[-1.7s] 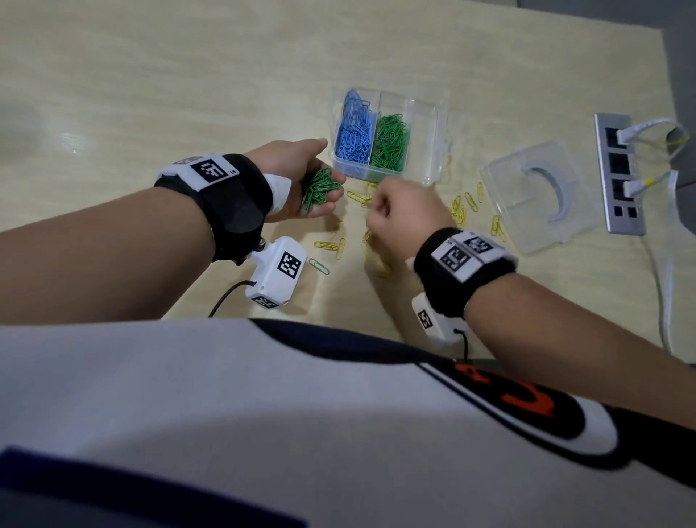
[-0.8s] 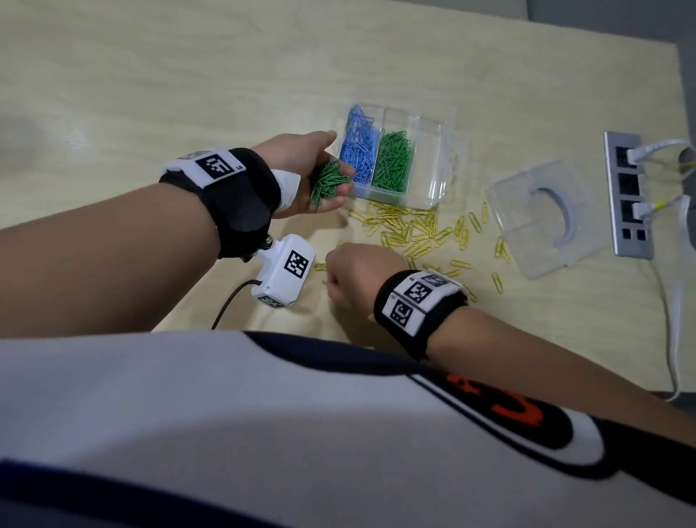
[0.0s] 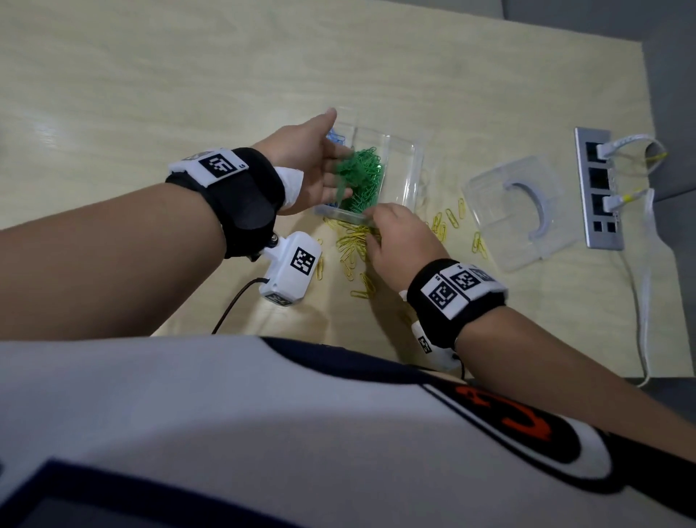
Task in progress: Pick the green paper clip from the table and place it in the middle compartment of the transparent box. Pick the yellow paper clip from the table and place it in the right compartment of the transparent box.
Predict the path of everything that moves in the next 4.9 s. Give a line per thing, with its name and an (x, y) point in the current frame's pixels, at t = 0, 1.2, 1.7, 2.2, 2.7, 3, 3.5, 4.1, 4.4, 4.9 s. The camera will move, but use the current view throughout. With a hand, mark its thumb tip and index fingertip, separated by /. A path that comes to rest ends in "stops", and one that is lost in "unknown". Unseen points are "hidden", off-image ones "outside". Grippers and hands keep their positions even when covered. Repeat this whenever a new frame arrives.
bunch of green paper clips: (355, 172) (396, 187) stops
bunch of yellow paper clips: (368, 242) (368, 242) (368, 242) (368, 242) (403, 263) (397, 256) (385, 254) (391, 254) (394, 247) (380, 245)
left hand: (337, 116)/(356, 161) (340, 197)/(339, 198) (343, 196)/(343, 196) (351, 227)/(344, 224) (340, 276)/(355, 219) (326, 275)/(335, 230) (321, 290)/(329, 241) (346, 278)/(352, 225) (378, 257)/(377, 227) (348, 184)/(320, 139)
right hand: (370, 230)/(365, 208) (376, 230)/(378, 229) (392, 209)/(391, 213) (462, 222)/(466, 203) (430, 266)/(451, 224) (415, 316)/(444, 263) (432, 323)/(458, 296) (467, 254)/(469, 235) (383, 268)/(415, 227) (420, 245)/(412, 236)

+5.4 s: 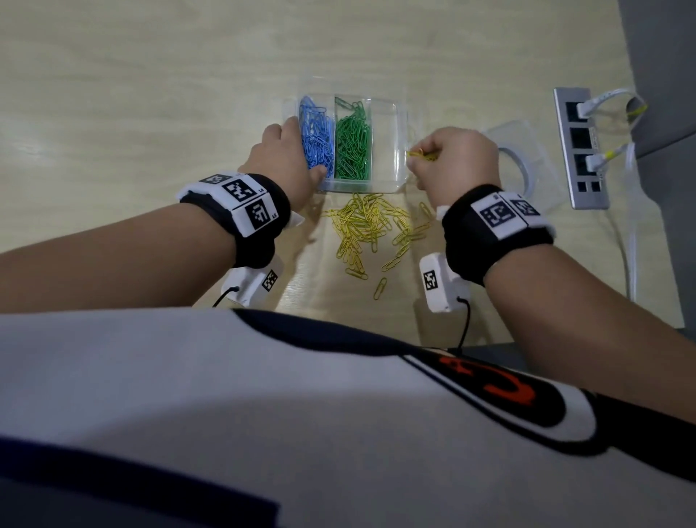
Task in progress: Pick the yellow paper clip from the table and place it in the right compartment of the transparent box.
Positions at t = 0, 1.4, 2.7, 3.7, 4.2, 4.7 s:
bunch of yellow paper clips: (370, 225) (379, 212) (368, 137) stops
transparent three-compartment box: (352, 142) (336, 128) (366, 153) (370, 156) (350, 137) (346, 136)
left hand: (322, 166)/(293, 125) (307, 153)/(275, 114) (333, 176)/(308, 133) (337, 179)/(312, 142) (318, 159)/(290, 126) (314, 157)/(285, 123)
right hand: (414, 152)/(413, 152) (401, 204)/(388, 199) (385, 261)/(412, 217) (440, 137)/(435, 133) (442, 227)/(435, 208) (390, 227)/(377, 220)

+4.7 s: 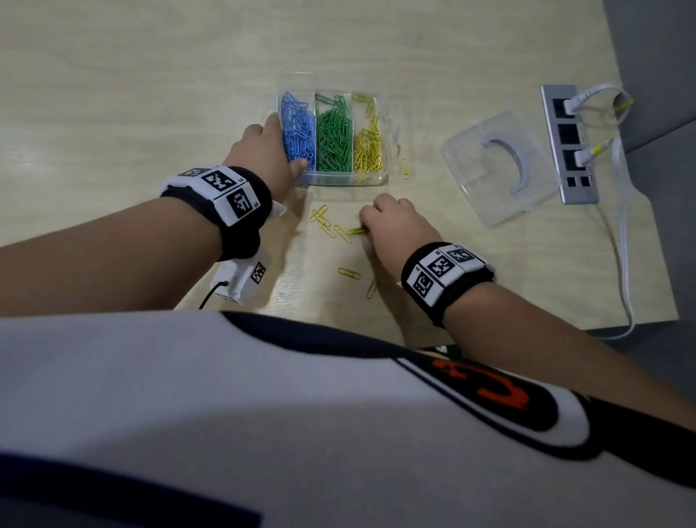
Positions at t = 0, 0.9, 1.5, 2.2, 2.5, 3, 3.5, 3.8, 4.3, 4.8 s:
transparent three-compartment box: (335, 137) (340, 147) (318, 129) (319, 129) (319, 129) (319, 132) (320, 132) (326, 137) (343, 146) (343, 144)
left hand: (303, 159)/(273, 126) (309, 172)/(281, 136) (288, 154)/(257, 120) (288, 152)/(258, 120) (288, 152)/(258, 120) (289, 155)/(259, 127) (290, 155)/(260, 126) (294, 161)/(265, 127) (311, 170)/(284, 133) (310, 167)/(286, 132)
right hand: (380, 226)/(368, 220) (389, 125)/(377, 123) (374, 215)/(357, 194) (347, 269)/(343, 242) (352, 267)/(347, 261) (378, 258)/(409, 193) (407, 228)/(402, 217) (412, 216)/(406, 213) (414, 160)/(410, 159) (412, 223)/(420, 207)

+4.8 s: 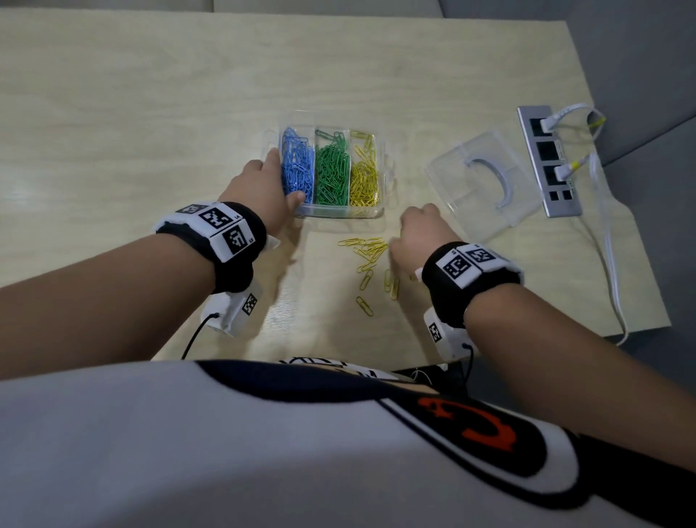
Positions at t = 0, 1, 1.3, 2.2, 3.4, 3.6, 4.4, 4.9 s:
right hand: (401, 242)/(409, 226) (385, 172)/(391, 165) (407, 208)/(415, 185) (369, 267)/(368, 237) (439, 232)/(440, 221) (429, 264)/(432, 250) (393, 251)/(376, 235) (391, 205)/(393, 203)

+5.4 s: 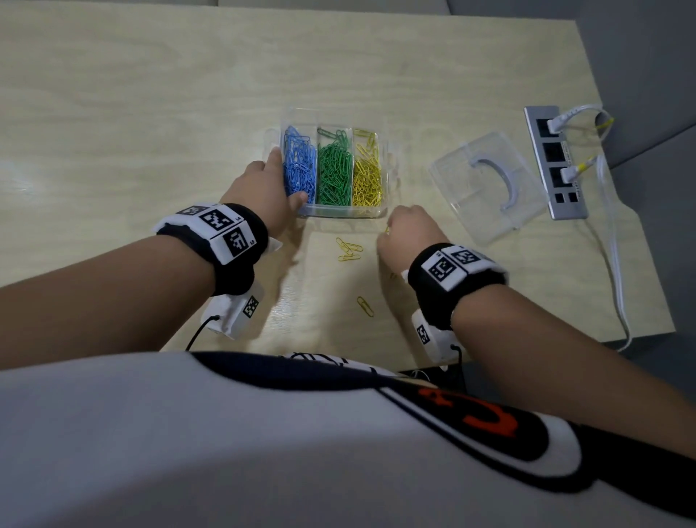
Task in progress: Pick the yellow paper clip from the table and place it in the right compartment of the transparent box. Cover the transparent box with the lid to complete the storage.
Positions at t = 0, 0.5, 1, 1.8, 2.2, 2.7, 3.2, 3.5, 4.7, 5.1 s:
right hand: (389, 233)/(396, 228) (367, 243)/(352, 238) (359, 219)/(350, 221) (383, 270)/(377, 250) (353, 261)/(361, 233) (371, 252)/(375, 239) (372, 180)/(378, 176) (375, 263)/(366, 257) (367, 183)/(369, 166) (344, 221)/(371, 177)

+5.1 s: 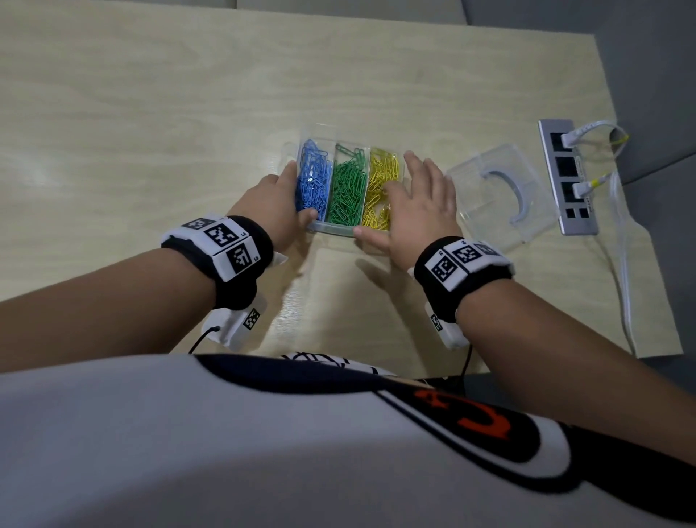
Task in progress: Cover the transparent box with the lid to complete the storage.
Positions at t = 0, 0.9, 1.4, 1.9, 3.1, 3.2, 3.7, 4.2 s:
transparent three-compartment box: (348, 189) (361, 204) stops
left hand: (312, 209)/(291, 163) (321, 224)/(309, 175) (321, 227)/(312, 175) (321, 226)/(309, 174) (322, 225)/(310, 177) (322, 225)/(310, 177) (322, 224)/(308, 172) (323, 225)/(310, 179)
right hand: (354, 228)/(382, 184) (341, 229)/(368, 189) (309, 246)/(333, 220) (314, 227)/(340, 179) (348, 233)/(367, 207) (359, 215)/(384, 195) (353, 233)/(367, 208) (362, 223)/(385, 180)

